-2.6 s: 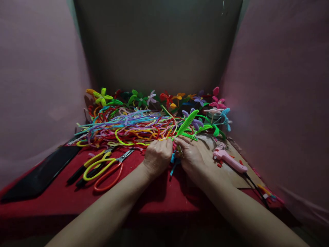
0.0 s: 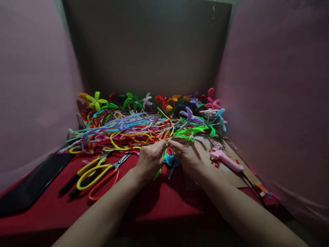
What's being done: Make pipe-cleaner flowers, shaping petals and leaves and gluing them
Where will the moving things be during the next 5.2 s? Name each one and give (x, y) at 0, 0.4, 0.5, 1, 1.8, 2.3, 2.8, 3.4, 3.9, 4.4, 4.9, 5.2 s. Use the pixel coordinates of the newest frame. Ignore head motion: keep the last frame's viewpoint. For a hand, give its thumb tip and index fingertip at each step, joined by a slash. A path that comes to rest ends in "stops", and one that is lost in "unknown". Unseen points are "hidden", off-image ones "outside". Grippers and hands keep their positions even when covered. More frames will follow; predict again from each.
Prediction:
purple pipe-cleaner flower with green leaf: (184, 126) (181, 121) (181, 122) (181, 122) (182, 123) (181, 120) (180, 120) (163, 127) (166, 130) (167, 129) (164, 126) (164, 127)
left hand: (168, 148)/(168, 152) (167, 141)/(166, 149) (168, 144)/(167, 150) (168, 148)/(167, 152) (170, 148)/(168, 152) (170, 146)/(171, 148) (170, 144)/(169, 143) (167, 147)/(166, 150) (167, 152)/(171, 154) (165, 152)/(169, 148) (169, 149)/(165, 149) (168, 146)/(164, 147)
right hand: (171, 141)/(170, 145) (169, 144)/(168, 145) (169, 144)/(168, 145) (170, 143)/(170, 142) (170, 143)/(171, 147) (170, 145)/(169, 145) (170, 144)/(167, 144) (160, 154)/(160, 160) (162, 164)/(157, 161) (163, 165)/(160, 164) (164, 154)/(162, 157) (162, 155)/(162, 159)

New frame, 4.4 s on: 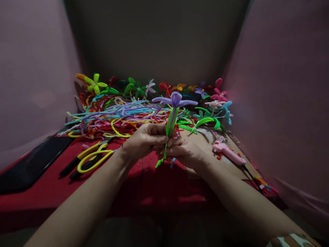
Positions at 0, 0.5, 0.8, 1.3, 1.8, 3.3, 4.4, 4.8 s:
purple pipe-cleaner flower with green leaf: (173, 115) (170, 113) (169, 115) (168, 115) (167, 114) (162, 114) (164, 111) (162, 114)
left hand: (171, 140)/(174, 136) (173, 137)/(168, 138) (173, 134)/(168, 135) (170, 135)/(170, 136) (171, 134)/(170, 128) (170, 137)/(173, 130) (173, 136)/(171, 135) (171, 137)/(169, 139)
right hand: (167, 153)/(163, 152) (168, 142)/(166, 145) (166, 142)/(165, 147) (167, 146)/(169, 152) (168, 143)/(168, 148) (168, 147)/(170, 151) (168, 142)/(166, 146) (168, 148)/(165, 150)

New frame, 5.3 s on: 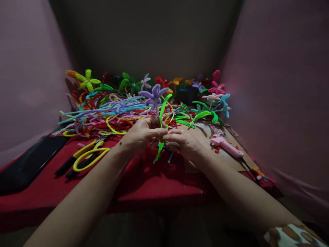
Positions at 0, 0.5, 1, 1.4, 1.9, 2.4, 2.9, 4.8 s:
purple pipe-cleaner flower with green leaf: (158, 106) (161, 107) (157, 104) (158, 110) (161, 109) (163, 108) (165, 112) (164, 126)
red and yellow handled scissors: (92, 158) (92, 158) (92, 158) (92, 158) (92, 158) (92, 158) (92, 158) (113, 196)
small roll of tape: (174, 145) hidden hidden hidden hidden hidden hidden (175, 154)
left hand: (169, 132)/(167, 129) (167, 130)/(166, 122) (165, 131)/(167, 126) (167, 130)/(163, 135) (163, 132)/(169, 131) (167, 134)/(165, 134) (164, 134)/(166, 133) (125, 201)/(133, 187)
right hand: (166, 140)/(166, 141) (164, 140)/(163, 141) (161, 142)/(159, 144) (160, 146)/(159, 149) (161, 148)/(160, 148) (163, 143)/(160, 145) (159, 146)/(160, 151) (167, 150)/(163, 156)

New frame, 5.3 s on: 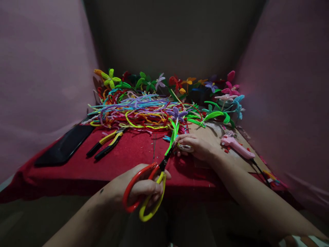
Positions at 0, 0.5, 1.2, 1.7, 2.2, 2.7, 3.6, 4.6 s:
purple pipe-cleaner flower with green leaf: (176, 121) (177, 121) (176, 124) (177, 124) (179, 121) (179, 117) (179, 117) (178, 113)
red and yellow handled scissors: (153, 178) (159, 172) (150, 167) (134, 147) (125, 144) stops
small roll of tape: (185, 147) (185, 148) (186, 148) hidden hidden hidden (195, 136) hidden
left hand: (160, 189)/(169, 179) (166, 178)/(172, 172) (162, 171)/(156, 174) (140, 145)/(138, 144) (183, 136)/(181, 137) (182, 131)/(181, 133) (186, 136)/(184, 133) (183, 127)/(175, 133)
right hand: (180, 144)/(177, 147) (179, 145)/(176, 151) (179, 145)/(176, 152) (180, 143)/(174, 148) (183, 141)/(179, 147) (183, 135)/(179, 137) (187, 135)/(190, 129) (182, 137)/(179, 143)

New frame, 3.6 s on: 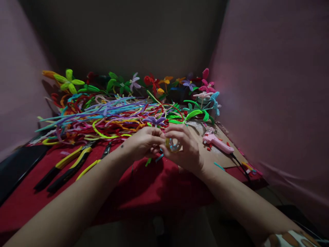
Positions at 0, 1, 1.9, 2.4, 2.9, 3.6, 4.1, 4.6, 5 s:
purple pipe-cleaner flower with green leaf: (155, 123) (154, 119) (142, 101) (146, 105) (142, 111) (148, 118) (155, 113) (164, 107) (160, 108)
small roll of tape: (174, 144) hidden hidden (189, 144) stops
left hand: (165, 144)/(164, 140) (160, 134)/(153, 142) (151, 128)/(148, 136) (151, 125)/(145, 127) (149, 128)/(149, 127) (150, 135)/(157, 130) (149, 141)/(162, 133) (150, 131)/(148, 120) (131, 113)/(137, 110)
right hand: (164, 144)/(166, 138) (161, 147)/(158, 153) (150, 143)/(145, 151) (147, 139)/(145, 143) (146, 139)/(146, 146) (148, 137)/(150, 146) (153, 132)/(153, 141) (161, 124)/(161, 134) (162, 125)/(160, 132)

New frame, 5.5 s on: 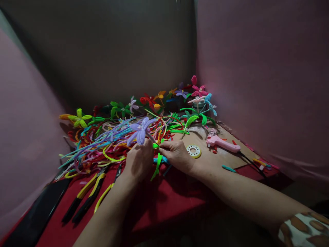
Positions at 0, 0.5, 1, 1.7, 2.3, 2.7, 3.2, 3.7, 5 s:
purple pipe-cleaner flower with green leaf: (145, 135) (152, 129) (161, 123) (150, 131) (148, 132) (171, 107) (181, 115) (179, 117) (179, 117)
green pipe-cleaner leaf: (157, 167) (157, 167) (157, 167) (157, 167) (157, 167) (157, 167) (157, 167) (160, 155) (157, 144)
left hand: (149, 147)/(150, 145) (146, 144)/(150, 143) (146, 139)/(147, 141) (156, 147)/(158, 145) (157, 148)/(155, 146) (154, 143)/(154, 145) (154, 145)/(153, 148) (162, 162)/(161, 156) (151, 152)/(151, 151)
right hand: (157, 148)/(157, 153) (159, 145)/(161, 152) (160, 139)/(164, 149) (154, 149)/(156, 159) (153, 154)/(158, 161) (173, 129)/(172, 134) (184, 129)/(186, 130) (173, 132)/(171, 134) (168, 149)/(164, 148)

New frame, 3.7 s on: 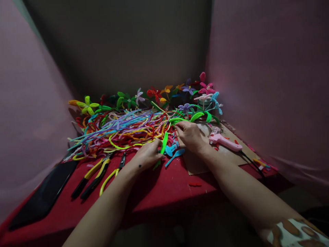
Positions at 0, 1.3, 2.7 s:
green pipe-cleaner leaf: (163, 146) (161, 137) hidden
blue pipe-cleaner petal: (170, 150) (164, 147) (165, 138)
left hand: (164, 154)/(163, 148) (154, 144)/(155, 143) (168, 143)/(164, 149)
right hand: (178, 126)/(175, 128) (172, 142)/(167, 141) (166, 136)/(164, 135)

